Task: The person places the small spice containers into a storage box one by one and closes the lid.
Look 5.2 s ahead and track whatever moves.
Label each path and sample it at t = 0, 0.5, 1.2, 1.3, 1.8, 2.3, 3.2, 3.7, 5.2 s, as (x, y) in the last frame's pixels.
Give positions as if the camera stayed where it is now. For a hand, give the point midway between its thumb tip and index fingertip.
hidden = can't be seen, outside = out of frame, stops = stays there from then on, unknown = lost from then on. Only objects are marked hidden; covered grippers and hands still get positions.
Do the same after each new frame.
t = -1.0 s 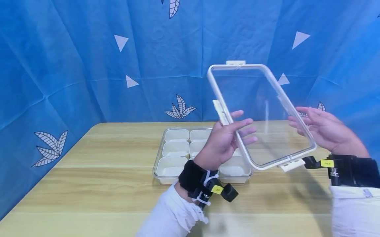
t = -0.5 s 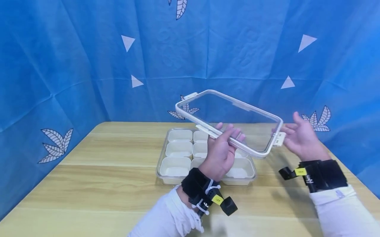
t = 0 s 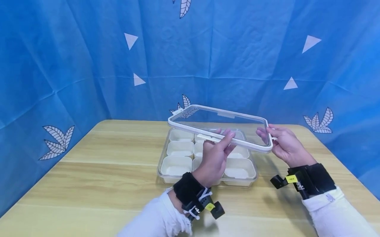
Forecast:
clear storage box lid with white rim and latches: (221, 127) (220, 132) (216, 140) (214, 140) (212, 147) stops
left hand: (223, 131) (172, 125) (167, 136) (165, 136) (164, 143) (163, 146) (157, 148) (163, 140) (209, 128)
right hand: (261, 126) (259, 130) (252, 135) (250, 135) (248, 140) (245, 142) (247, 145) (236, 140) (203, 174)

